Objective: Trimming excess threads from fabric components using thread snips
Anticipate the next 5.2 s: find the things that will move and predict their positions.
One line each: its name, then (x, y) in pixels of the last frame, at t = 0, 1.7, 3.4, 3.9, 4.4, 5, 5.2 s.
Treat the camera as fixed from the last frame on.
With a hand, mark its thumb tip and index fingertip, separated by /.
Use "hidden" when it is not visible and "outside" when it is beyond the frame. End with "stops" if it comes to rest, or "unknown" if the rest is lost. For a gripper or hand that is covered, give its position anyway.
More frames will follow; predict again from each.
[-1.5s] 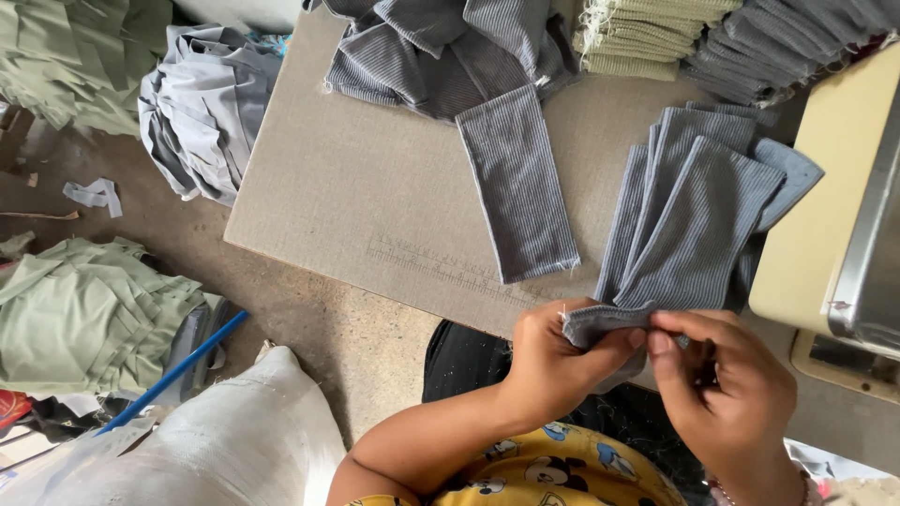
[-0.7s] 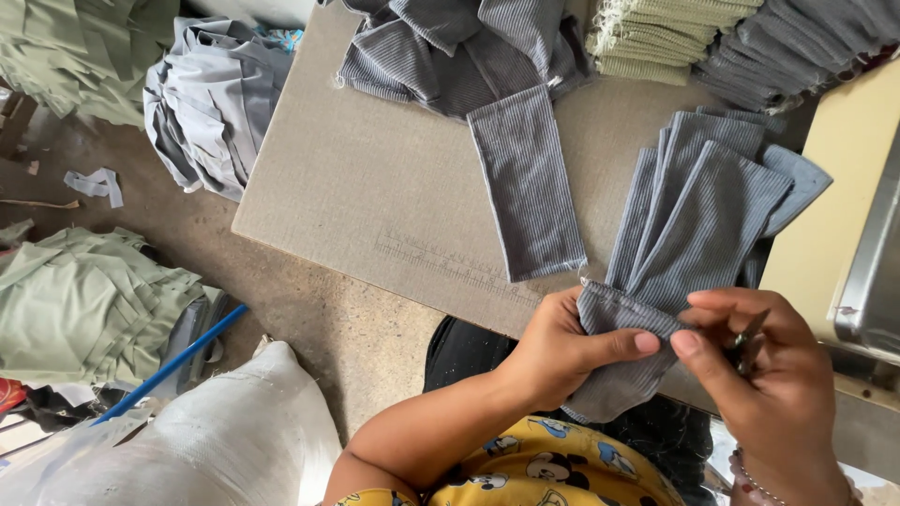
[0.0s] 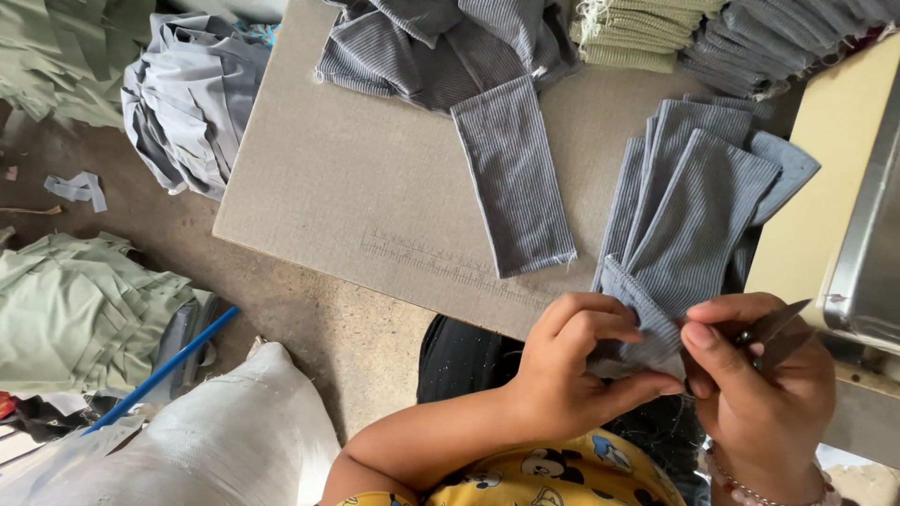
grey ribbed fabric cuff: (641, 330) (641, 358) (638, 348) (629, 330) (644, 324) (652, 320) (656, 320)
black thread snips: (766, 330) hidden (789, 349) (724, 358) (677, 364) (661, 328) (663, 334)
left hand: (675, 390)/(636, 334) (635, 343)/(638, 329) (621, 319)/(611, 320) (602, 291)/(598, 293) (614, 307)/(615, 326) (623, 324)/(657, 307) (622, 323)/(659, 301)
right hand: (692, 324)/(698, 318) (890, 409)/(883, 383) (764, 371)/(779, 330) unknown

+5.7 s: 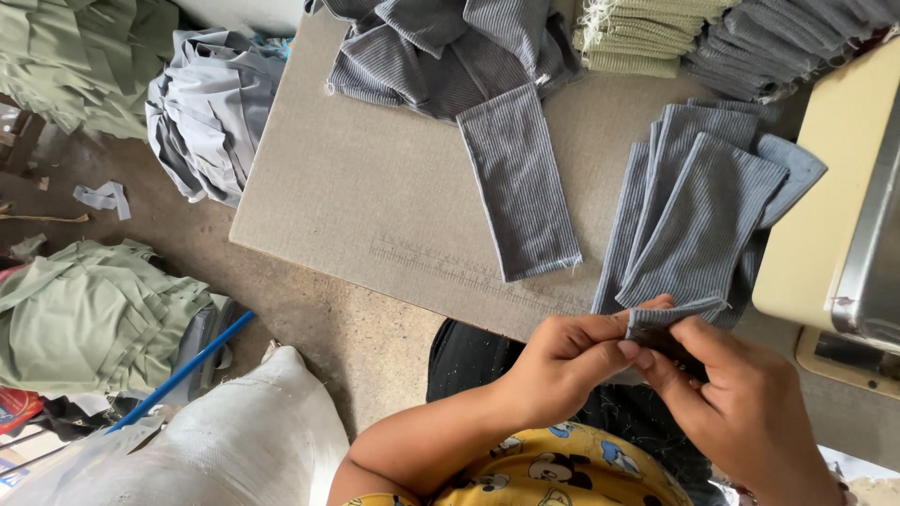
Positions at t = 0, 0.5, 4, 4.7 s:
grey ribbed fabric cuff: (667, 326) (669, 358) (741, 239) (741, 239)
black thread snips: (675, 354) (790, 364) (845, 435) (885, 403)
left hand: (636, 346)/(663, 332) (626, 334)/(642, 344) (565, 322)/(559, 296) (657, 369)/(667, 359)
right hand: (644, 355)/(650, 338) (718, 360)/(755, 305) (820, 441)/(787, 401) (880, 398)/(838, 378)

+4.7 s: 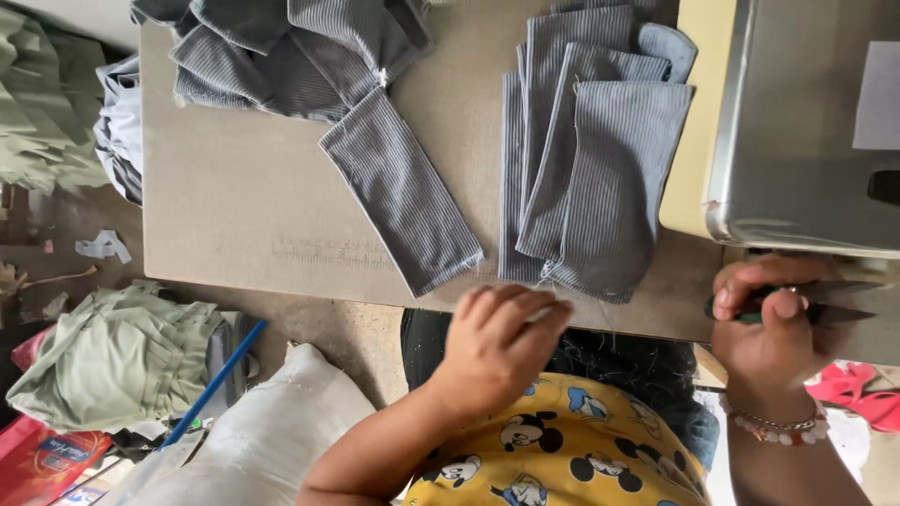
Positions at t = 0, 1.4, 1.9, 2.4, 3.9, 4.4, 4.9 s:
grey ribbed fabric cuff: (401, 193) (422, 255) (377, 254) (443, 280) (469, 290) (465, 289) (474, 289)
black thread snips: (795, 302) (428, 167) (497, 202) (512, 300) (567, 278) (549, 271) (599, 280)
grey ribbed fabric cuff: (340, 21) (327, 38) (346, 54) stops
left hand: (558, 315)/(565, 304) (380, 235)/(370, 232) (316, 243)/(330, 247) (336, 289)/(386, 265) (442, 277)/(456, 277) (447, 281)/(459, 281) (450, 275)/(459, 281)
right hand: (782, 300)/(753, 283) (422, 178)/(442, 162) (459, 221)/(472, 187) (479, 291)/(482, 274) (547, 280)/(570, 249) (540, 275)/(561, 254) (568, 288)/(589, 257)

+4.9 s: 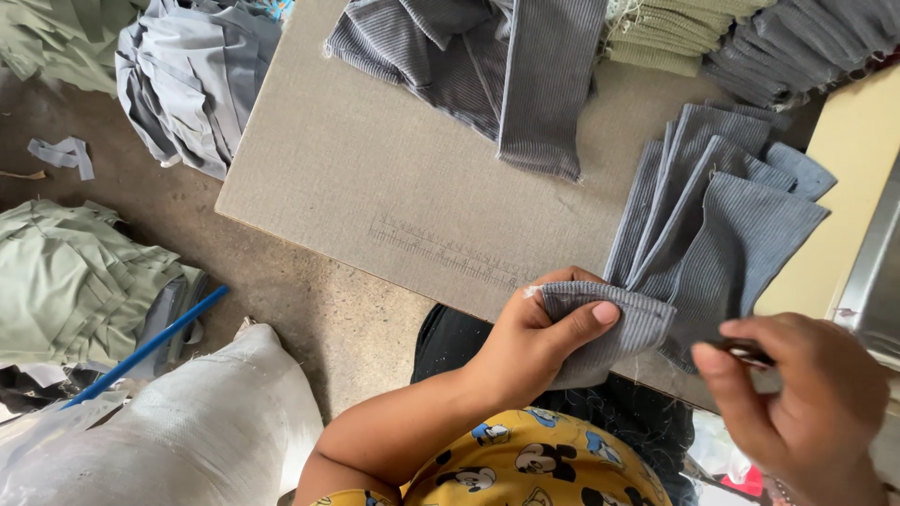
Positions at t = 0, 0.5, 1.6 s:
black thread snips: (740, 350) (683, 328) (667, 337)
left hand: (610, 308)/(604, 315) (611, 310)/(611, 312) (613, 322)/(637, 301)
right hand: (703, 349)/(730, 326) (659, 328)/(692, 309) (644, 333)/(674, 309)

